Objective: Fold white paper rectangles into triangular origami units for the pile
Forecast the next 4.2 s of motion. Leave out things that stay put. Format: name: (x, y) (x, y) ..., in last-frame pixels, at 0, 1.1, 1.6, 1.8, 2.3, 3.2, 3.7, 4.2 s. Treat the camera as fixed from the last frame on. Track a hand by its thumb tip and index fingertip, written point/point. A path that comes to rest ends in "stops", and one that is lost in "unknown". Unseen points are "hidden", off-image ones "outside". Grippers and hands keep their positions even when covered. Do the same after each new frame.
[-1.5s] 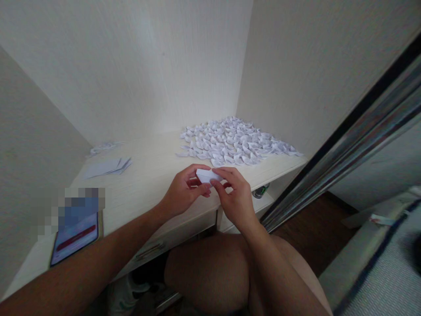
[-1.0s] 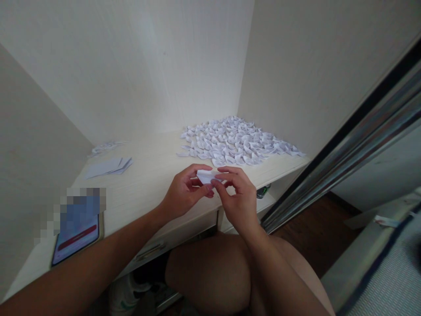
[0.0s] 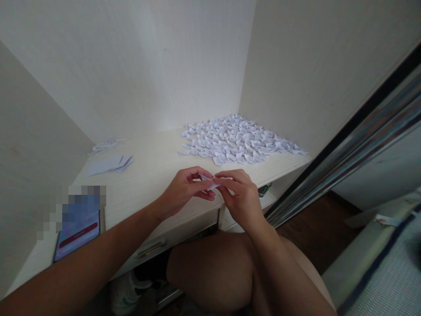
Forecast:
folded white paper piece: (210, 183) (209, 175) (208, 174) (208, 174) (210, 177) (209, 176) (213, 176) (217, 178)
left hand: (216, 182)/(212, 179) (214, 176)/(208, 177) (214, 175)/(206, 177) (213, 175)/(205, 176) (216, 180)/(206, 179) (213, 175)/(208, 174) (214, 176)/(210, 175) (212, 170)/(213, 173)
right hand: (219, 183)/(209, 181) (218, 176)/(215, 173) (215, 177)/(218, 174) (217, 176)/(219, 176) (214, 177)/(218, 188) (214, 176)/(215, 186) (212, 176)/(218, 184) (214, 175)/(215, 179)

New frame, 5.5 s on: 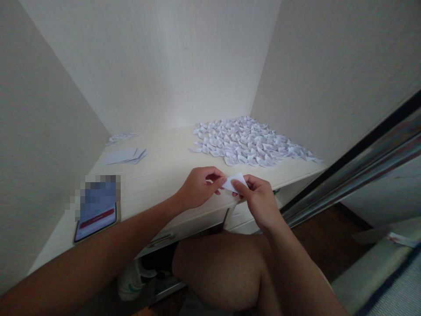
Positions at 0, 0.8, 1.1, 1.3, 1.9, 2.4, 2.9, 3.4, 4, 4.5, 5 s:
folded white paper piece: (234, 182) (236, 175) (235, 173) (236, 173) (230, 173) (229, 174) (231, 171) (234, 171) (234, 190) (235, 188) (233, 186)
left hand: (229, 179)/(226, 181) (227, 176)/(227, 176) (228, 180)/(228, 178) (229, 180)/(227, 179) (228, 177)/(221, 172) (230, 177)/(223, 173) (229, 174)/(223, 169) (223, 167)/(223, 170) (230, 186)/(227, 182) (226, 185)/(233, 187) (225, 183)/(227, 186)
right hand: (231, 179)/(232, 186) (243, 185)/(241, 172) (241, 182)/(241, 175) (241, 177)/(242, 178) (232, 176)/(239, 172) (229, 175)/(224, 182) (237, 173)/(230, 178) (243, 177)/(237, 176) (241, 189)/(235, 181) (242, 186)/(238, 185) (243, 185)/(237, 186)

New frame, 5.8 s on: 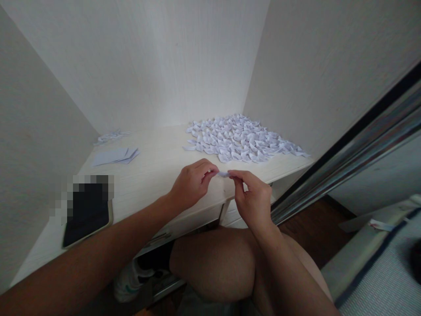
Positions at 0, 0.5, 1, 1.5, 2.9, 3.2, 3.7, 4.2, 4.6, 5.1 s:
folded white paper piece: (223, 174) (227, 187) (228, 192) (229, 182) (222, 191) (221, 194) (224, 181) stops
left hand: (214, 171)/(218, 174) (221, 184)/(224, 184) (226, 198)/(226, 198) (224, 181)/(225, 186) (223, 181)/(218, 186) (227, 186)/(223, 185) (225, 182)/(222, 174) (224, 178)/(225, 173) (224, 183)/(225, 169) (227, 183)/(221, 176)
right hand: (236, 176)/(226, 173) (233, 182)/(234, 182) (233, 187)/(233, 182) (239, 178)/(236, 175) (229, 183)/(227, 180) (225, 191)/(226, 189) (226, 184)/(227, 181) (228, 179)/(232, 175) (222, 180)/(224, 182) (225, 179)/(226, 175)

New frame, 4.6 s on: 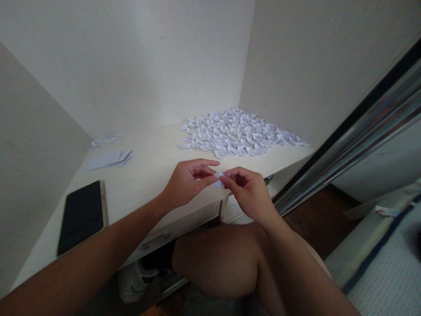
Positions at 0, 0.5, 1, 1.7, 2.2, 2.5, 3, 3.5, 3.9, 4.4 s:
folded white paper piece: (219, 179) (219, 177) (217, 178) (218, 180) (219, 178) (218, 177) (218, 177) (216, 178) (216, 175) (215, 171)
left hand: (220, 179)/(220, 165) (222, 179)/(217, 172) (220, 177)/(219, 174) (220, 175)/(220, 173) (222, 178)/(218, 174) (221, 177)/(218, 173) (221, 175)/(217, 172) (220, 179)/(214, 177) (219, 181)/(216, 172) (219, 177)/(217, 169)
right hand: (217, 176)/(220, 179) (219, 175)/(221, 171) (219, 174)/(218, 175) (218, 177)/(221, 175) (219, 174)/(222, 173) (217, 175)/(221, 181) (215, 177)/(221, 182) (217, 179)/(227, 169) (218, 176)/(218, 175) (218, 174)/(217, 170)

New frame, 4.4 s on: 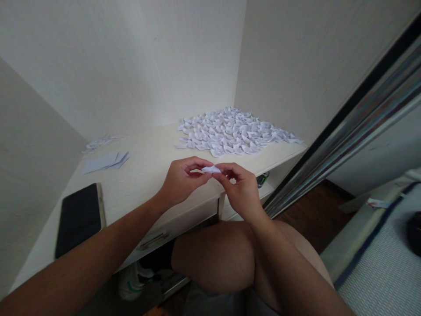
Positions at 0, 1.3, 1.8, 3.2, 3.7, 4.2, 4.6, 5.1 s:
folded white paper piece: (211, 169) (212, 178) (216, 177) (214, 180) (213, 177) (209, 171) (205, 167) (207, 167)
left hand: (215, 174)/(213, 167) (216, 175)/(211, 177) (216, 178)/(218, 169) (215, 178)/(214, 174) (218, 176)/(213, 173) (212, 171)/(208, 167) (209, 168)/(207, 162) (209, 166)/(204, 162)
right hand: (214, 172)/(213, 168) (216, 175)/(214, 181) (218, 175)/(221, 181) (213, 178)/(216, 181) (214, 174)/(213, 178) (213, 174)/(210, 175) (211, 174)/(206, 166) (210, 171)/(209, 168)

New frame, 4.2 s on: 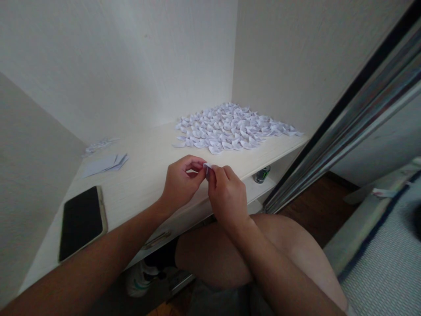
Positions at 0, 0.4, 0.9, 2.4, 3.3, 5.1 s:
folded white paper piece: (208, 169) (203, 165) (205, 165) (213, 176) (216, 180) hidden
left hand: (210, 168)/(207, 165) (208, 166)/(205, 160) (207, 164)/(203, 160) (217, 183)/(217, 173) (213, 183)/(211, 182) unknown
right hand: (212, 172)/(209, 173) (210, 172)/(204, 164) (209, 169)/(207, 166) (220, 177)/(216, 172) (219, 182)/(223, 185) (104, 168)/(111, 157)

